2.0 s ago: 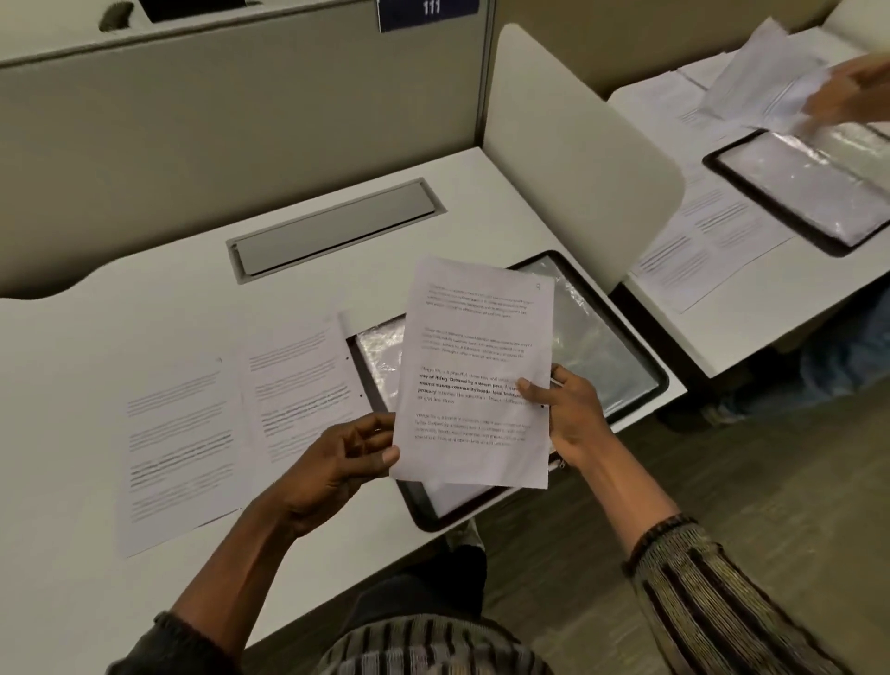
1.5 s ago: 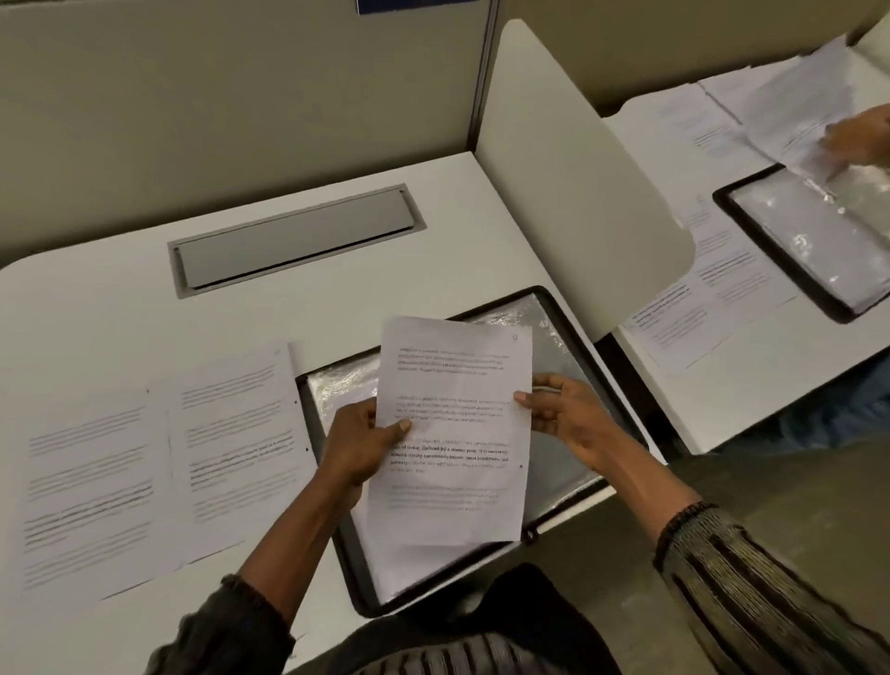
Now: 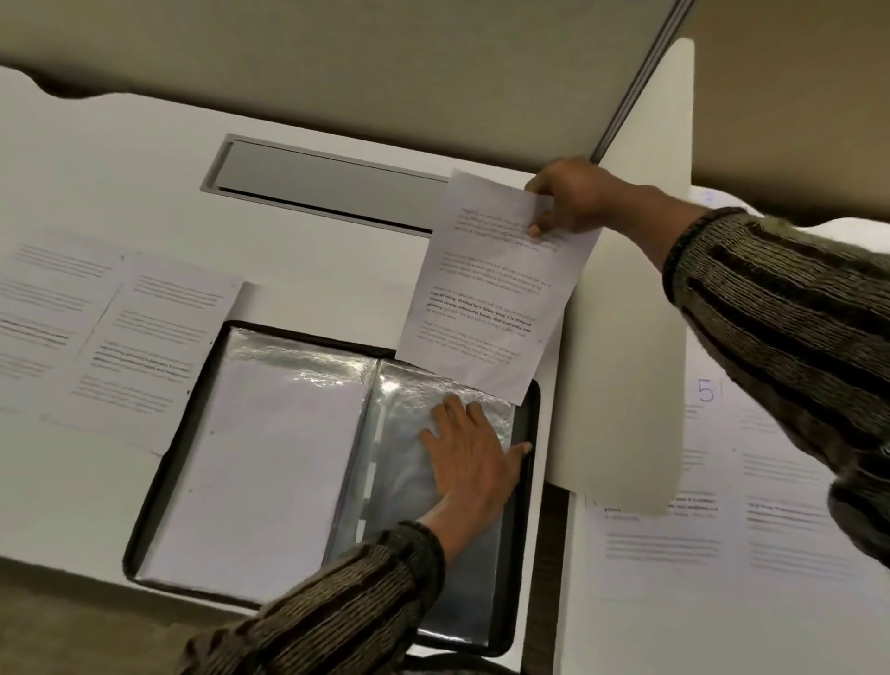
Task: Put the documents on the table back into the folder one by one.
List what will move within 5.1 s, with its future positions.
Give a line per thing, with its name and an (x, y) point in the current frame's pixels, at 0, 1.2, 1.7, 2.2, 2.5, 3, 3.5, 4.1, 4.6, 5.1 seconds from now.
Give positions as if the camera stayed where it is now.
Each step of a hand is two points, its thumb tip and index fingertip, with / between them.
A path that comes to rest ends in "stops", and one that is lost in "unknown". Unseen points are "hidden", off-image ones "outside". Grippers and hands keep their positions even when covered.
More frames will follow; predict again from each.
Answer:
printed paper sheet: (496, 285) (504, 248) (507, 262) (456, 284) (450, 280) (446, 289) (462, 300) (459, 306) (456, 303) (451, 347)
clear plastic folder sleeve: (424, 501) (420, 501) (425, 496) (422, 497) (423, 499) (422, 498) (422, 507) (430, 513) (451, 499) (438, 494)
left hand: (524, 440)/(465, 406) (470, 414)/(472, 425) (484, 422)/(467, 431) (488, 434)/(466, 439) (490, 438)/(466, 441) (495, 445)/(469, 440) (497, 422)/(474, 442) (530, 445)/(490, 385) (511, 374)/(504, 352) (408, 473)/(356, 429)
right hand: (531, 236)/(537, 219) (536, 192)/(532, 175) (524, 184)/(518, 175) (473, 212)/(463, 201) (471, 208)/(465, 200) (471, 222)/(467, 214) (481, 251)/(471, 237) (479, 252)/(472, 236) (479, 253)/(470, 238) (473, 292)/(464, 278)

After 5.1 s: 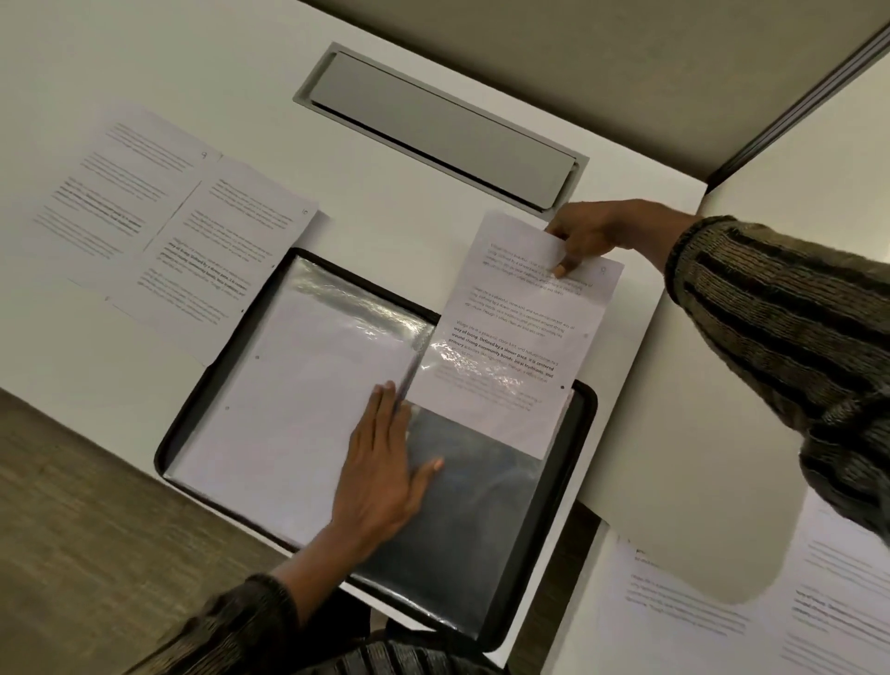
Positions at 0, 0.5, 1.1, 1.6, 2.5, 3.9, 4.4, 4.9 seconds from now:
printed paper sheet: (515, 334) (493, 402) (478, 434) (469, 458) (454, 494) (376, 475) (292, 433) (292, 417)
clear plastic folder sleeve: (466, 480) (466, 480) (466, 480) (466, 480) (466, 480) (382, 463) (296, 421) (295, 407)
left hand: (441, 453)/(398, 394) (417, 517)/(380, 439) (393, 547)/(359, 459) (384, 557)/(361, 462) (371, 553)/(360, 459) (345, 499)/(360, 447) (234, 440)/(220, 445) (209, 429)/(191, 427)
right hand: (556, 282)/(548, 263) (537, 349)/(519, 330) (485, 335)/(486, 332) (468, 384)/(485, 354) (482, 395)/(505, 381) (390, 530)/(381, 477) (229, 522)/(271, 452) (238, 463)/(287, 402)

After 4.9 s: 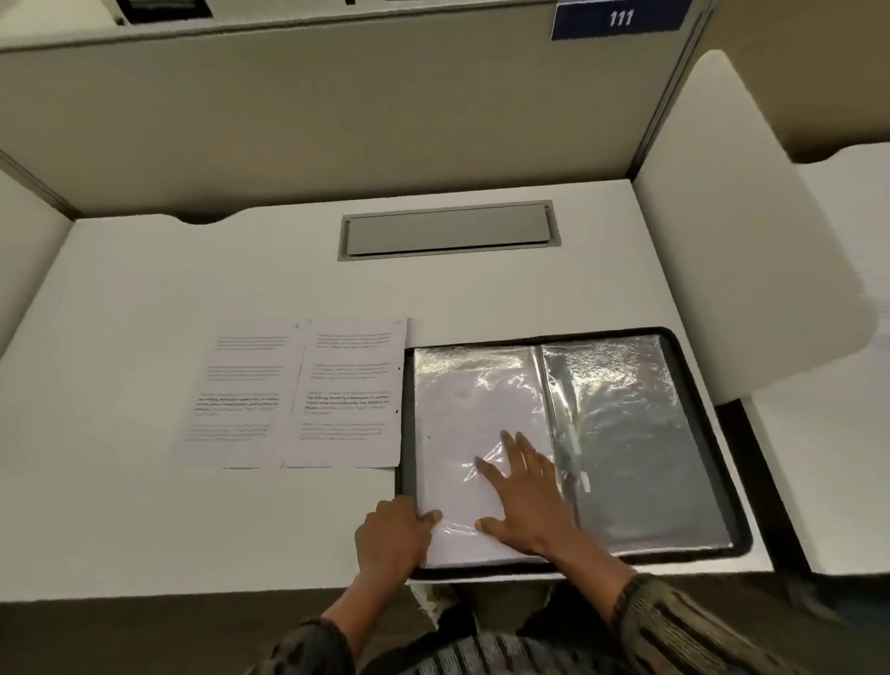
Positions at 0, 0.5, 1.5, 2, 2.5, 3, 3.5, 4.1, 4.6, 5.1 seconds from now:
printed paper sheet: (239, 394) (239, 394) (241, 395) (235, 391) (205, 376) (431, 413) (577, 431) (620, 380) (626, 360) (625, 353)
left hand: (436, 506)/(416, 519) (414, 496)/(398, 519) (199, 397)/(172, 426) (188, 389)/(174, 404) (148, 366)/(190, 364) (335, 438)/(352, 431) (474, 515)/(460, 498) (534, 423)/(520, 431) (550, 416)/(533, 418) (574, 437)/(575, 439)
right hand: (477, 516)/(479, 450) (463, 477)/(467, 439) (225, 481)/(238, 426) (222, 462)/(239, 423) (264, 381)/(272, 401) (442, 428)/(458, 407) (610, 461)/(622, 443) (657, 389)/(665, 376) (663, 363)/(670, 345) (672, 355)/(675, 331)

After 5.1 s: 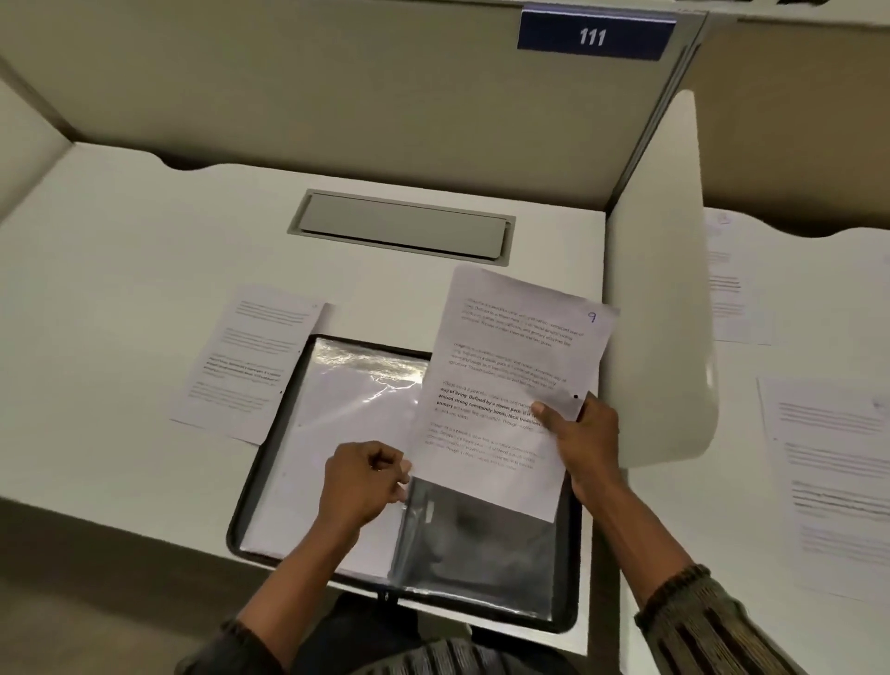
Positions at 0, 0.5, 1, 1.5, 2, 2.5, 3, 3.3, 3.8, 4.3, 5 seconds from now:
printed paper sheet: (509, 392) (491, 389) (483, 373) (484, 347) (551, 276) (559, 254) (553, 253) (548, 252) (537, 270) (507, 297) (498, 303)
clear plastic folder sleeve: (484, 536) (484, 536) (484, 536) (484, 536) (484, 536) (498, 471) (494, 469) (489, 474) (489, 467) (490, 468) (488, 475)
left hand: (405, 464)/(405, 466) (410, 385)/(408, 401) (404, 399)/(408, 386) (405, 389)/(411, 373) (478, 383)/(459, 392) (559, 398)/(514, 380) (540, 405)/(542, 420) (533, 402)/(535, 416) (544, 393)/(533, 410) (549, 397)/(532, 408) (555, 420)/(534, 419)
right hand: (531, 407)/(549, 383) (515, 404)/(536, 377) (557, 331)/(576, 317) (520, 299)/(521, 287) (577, 242)/(591, 226) (585, 218)/(593, 204) (573, 208)/(572, 198) (558, 202)/(556, 192) (547, 214)/(540, 205) (523, 245)/(513, 237) (514, 254)/(507, 246)

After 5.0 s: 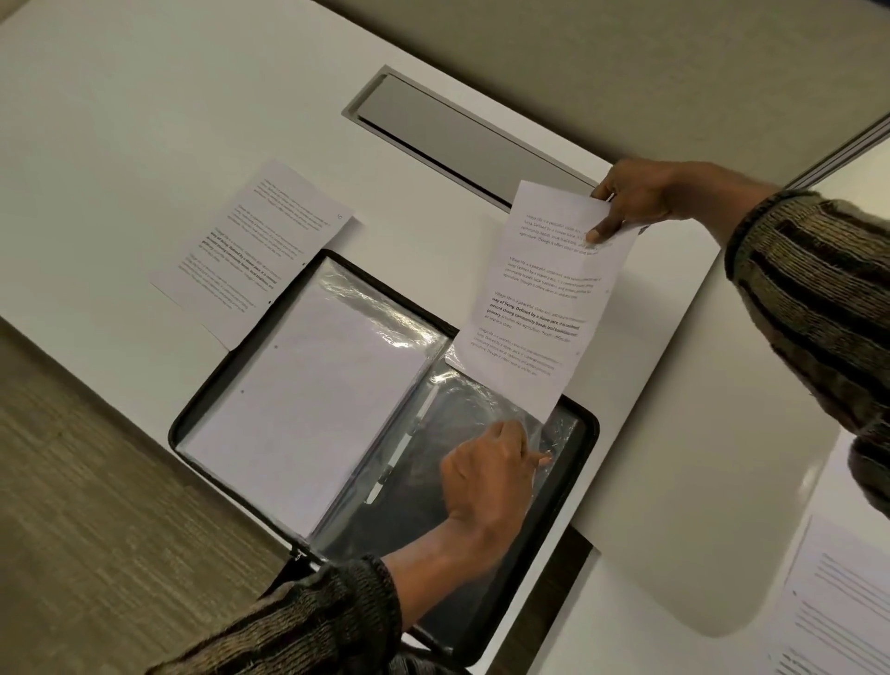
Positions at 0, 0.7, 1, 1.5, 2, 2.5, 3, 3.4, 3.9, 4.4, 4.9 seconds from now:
printed paper sheet: (545, 299) (546, 323) (538, 343) (499, 410) (488, 430) (459, 469) (448, 490) (443, 497) (436, 503) (442, 506) (386, 516)
clear plastic folder sleeve: (445, 494) (451, 491) (451, 491) (451, 491) (451, 491) (451, 491) (451, 491) (451, 491) (451, 491) (450, 494) (399, 499)
left hand: (547, 469)/(523, 458) (523, 497)/(489, 426) (494, 493)/(444, 418) (423, 519)/(385, 436) (396, 526)/(382, 442) (375, 514)/(378, 441) (363, 516)/(376, 441) (358, 516)/(376, 442) (354, 517)/(374, 445) (348, 509)/(375, 447) (349, 501)/(357, 489)
right hand: (591, 248)/(587, 233) (587, 279)/(582, 266) (579, 302)/(577, 287) (537, 362)/(530, 341) (509, 332)/(510, 328) (480, 348)/(504, 373) (461, 389)/(483, 362) (469, 389)/(488, 365) (489, 406)/(530, 387) (471, 498)/(499, 487) (403, 553)/(410, 512)

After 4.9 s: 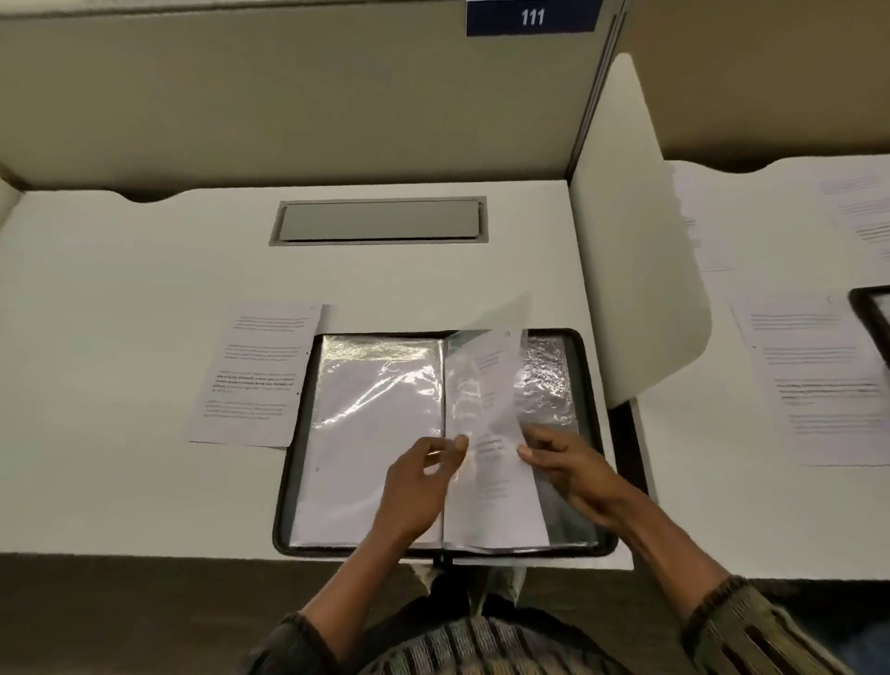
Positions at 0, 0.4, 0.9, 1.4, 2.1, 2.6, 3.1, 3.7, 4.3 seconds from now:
printed paper sheet: (489, 443) (394, 435) (364, 451) (355, 451) stops
printed paper sheet: (257, 374) (257, 374) (257, 374) (257, 374) (271, 372) (276, 367) (334, 398) (457, 407) (464, 425)
clear plastic folder sleeve: (489, 431) (392, 419) (364, 441) (353, 439) stops
left hand: (461, 439)/(458, 448) (404, 452)/(396, 465) (321, 482)/(302, 501) (293, 449)/(272, 467) (236, 399)/(199, 396) (227, 397)/(235, 397) (290, 399)/(302, 383) (411, 425)/(414, 401) (428, 395)/(424, 383)
right hand: (517, 449)/(502, 432) (409, 505)/(396, 457) (345, 494)/(352, 441) (330, 474)/(343, 440) (286, 416)/(309, 402) (292, 409)/(297, 393) (371, 443)/(373, 445) (497, 436)/(503, 416) (529, 377)/(534, 359)

